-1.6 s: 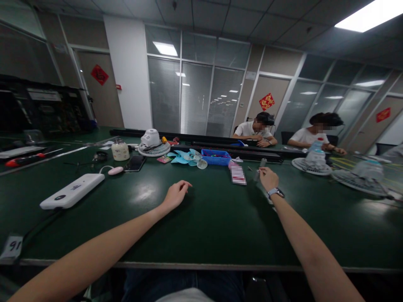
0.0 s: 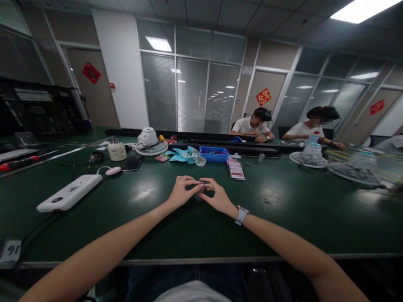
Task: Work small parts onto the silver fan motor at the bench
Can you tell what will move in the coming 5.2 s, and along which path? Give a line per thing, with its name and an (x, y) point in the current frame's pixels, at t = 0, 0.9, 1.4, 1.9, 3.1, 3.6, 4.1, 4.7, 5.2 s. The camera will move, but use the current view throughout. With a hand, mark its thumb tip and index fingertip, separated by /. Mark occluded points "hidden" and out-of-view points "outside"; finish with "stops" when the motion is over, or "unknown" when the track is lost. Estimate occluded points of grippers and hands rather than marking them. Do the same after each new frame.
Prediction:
silver cylindrical fan motor: (200, 193) (240, 166) (261, 171) (259, 172) (259, 171) (262, 171) (256, 167) stops
tiny dark motor part: (202, 185) (195, 187) (193, 195) (193, 195) hidden hidden hidden hidden hidden
left hand: (201, 186)/(202, 185) (194, 188)/(195, 187) (185, 182)/(183, 191) (183, 182)/(182, 191) (187, 182)/(185, 193) stops
right hand: (200, 195)/(200, 180) (234, 167)/(241, 159) (257, 170)/(263, 165) (196, 202)/(189, 193) (261, 164)/(262, 163) (271, 167)/(271, 165) (258, 163)/(259, 161) (253, 163)/(253, 161) (253, 165)/(254, 162)

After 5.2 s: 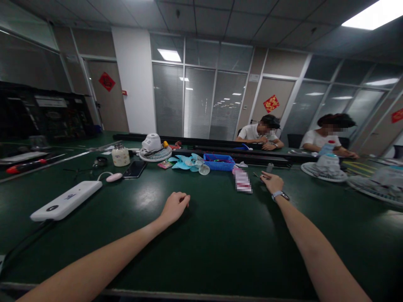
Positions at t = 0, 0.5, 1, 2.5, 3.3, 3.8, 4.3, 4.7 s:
silver cylindrical fan motor: (263, 178) (262, 181) (260, 178) (264, 180) (201, 208) (203, 209) (254, 181) (275, 187)
tiny dark motor part: hidden hidden hidden hidden (204, 201) (196, 204) (195, 207) (195, 210)
left hand: (189, 195)/(186, 208) (190, 196)/(187, 208) (190, 196)/(187, 209) (190, 197)/(188, 209) (203, 201)/(205, 197) (194, 204)/(196, 202) unknown
right hand: (261, 176)/(263, 172) (259, 182)/(255, 178) (263, 170)/(263, 170) (257, 178)/(261, 176) (197, 214)/(199, 203) (199, 215)/(201, 202) (248, 182)/(252, 177) (269, 186)/(272, 184)

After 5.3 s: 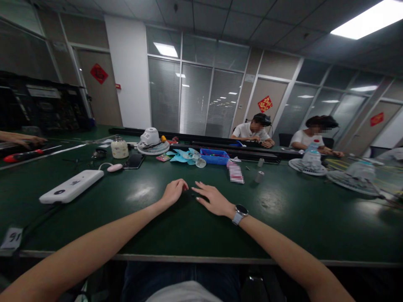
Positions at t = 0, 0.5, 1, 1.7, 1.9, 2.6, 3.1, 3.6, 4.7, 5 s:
silver cylindrical fan motor: (259, 177) (259, 177) (259, 177) (259, 177) (259, 177) (227, 174) (199, 193) (200, 191) (261, 177) (259, 177)
tiny dark motor part: (193, 196) (194, 195) (238, 168) (261, 172) (261, 172) (232, 179) (201, 186) (195, 182) (191, 195) (191, 195)
left hand: (183, 183)/(187, 189) (183, 186)/(182, 194) (182, 187)/(181, 194) (184, 189)/(181, 195) (184, 189)/(181, 195) (189, 185)/(190, 191) (199, 187)/(200, 185) (194, 184)/(195, 183) (188, 183)/(190, 184) (181, 176)/(183, 177)
right hand: (200, 198)/(194, 186) (194, 197)/(191, 193) (237, 171)/(235, 170) (262, 171)/(262, 171) (261, 171)/(261, 172) (226, 175)/(228, 171) (196, 196)/(195, 187) (197, 195)/(195, 186) (257, 174)/(263, 171) (221, 179)/(219, 171)

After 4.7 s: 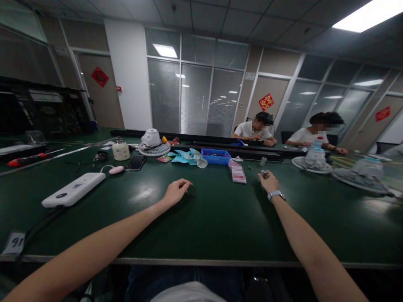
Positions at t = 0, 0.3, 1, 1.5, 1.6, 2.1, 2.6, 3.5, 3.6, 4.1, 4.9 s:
silver cylindrical fan motor: (263, 176) (261, 176) (261, 176) (261, 176) (261, 176) (261, 176) (241, 173) (202, 191) (202, 192) (248, 171) (261, 176)
tiny dark motor part: (192, 195) (192, 195) (207, 185) (263, 169) (263, 169) hidden hidden (203, 183) (198, 181) (198, 195) (196, 195)
left hand: (189, 183)/(191, 185) (182, 177)/(184, 178) (177, 177)/(180, 177) (180, 177)/(182, 178) (180, 177)/(182, 178) (181, 178)/(183, 179) (186, 179)/(188, 182) (200, 182)/(201, 180) (196, 184)/(196, 182) (197, 195)/(195, 193) (184, 180)/(189, 183)
right hand: (259, 173)/(265, 170) (222, 179)/(221, 171) (211, 185)/(209, 184) (265, 168)/(265, 169) (264, 168)/(265, 169) (261, 170)/(264, 170) (237, 173)/(239, 169) (199, 196)/(199, 185) (199, 197)/(199, 186) (243, 171)/(245, 166) (222, 180)/(221, 171)

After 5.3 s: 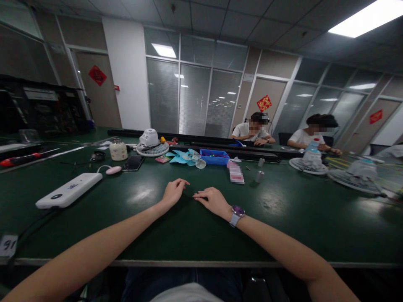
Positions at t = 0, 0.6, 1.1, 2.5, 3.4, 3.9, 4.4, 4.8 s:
silver cylindrical fan motor: (259, 177) (259, 177) (259, 177) (202, 192) (203, 192) (226, 182) (244, 174) (255, 169)
tiny dark motor part: (194, 197) (261, 167) (261, 170) (202, 185) (196, 185) hidden hidden hidden
left hand: (184, 181)/(189, 185) (184, 182)/(189, 186) (185, 183)/(190, 187) (198, 188)/(200, 184) (195, 185)/(196, 185) unknown
right hand: (197, 199)/(193, 197) (262, 169)/(261, 165) (262, 170)/(261, 168) (200, 196)/(199, 187) (200, 198)/(199, 190) unknown

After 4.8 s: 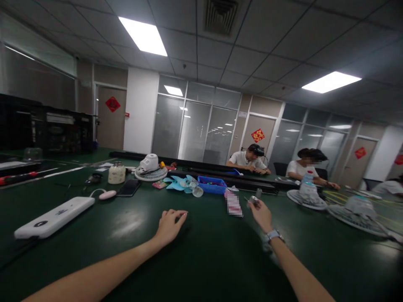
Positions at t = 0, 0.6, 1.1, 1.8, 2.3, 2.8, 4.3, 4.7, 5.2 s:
silver cylindrical fan motor: (253, 202) (256, 211) (256, 211) (256, 211) (256, 211) (260, 211) (199, 227) (254, 205) (257, 211)
tiny dark motor part: hidden (187, 227) (193, 227) (257, 202) (258, 203) hidden (190, 229) stops
left hand: (186, 215)/(187, 214) (177, 203)/(177, 207) (180, 206)/(179, 211) (182, 209)/(181, 213) (183, 209)/(182, 214) (183, 210)/(182, 215) (190, 229)/(188, 227) (186, 219)/(187, 220) (181, 214)/(184, 217)
right hand: (249, 203)/(251, 201) (215, 215)/(216, 201) (199, 227)/(194, 224) (259, 204)/(257, 202) (260, 205)/(258, 202) (254, 208)/(258, 206) (196, 232)/(196, 219) (250, 204)/(253, 201) (231, 208)/(234, 196)

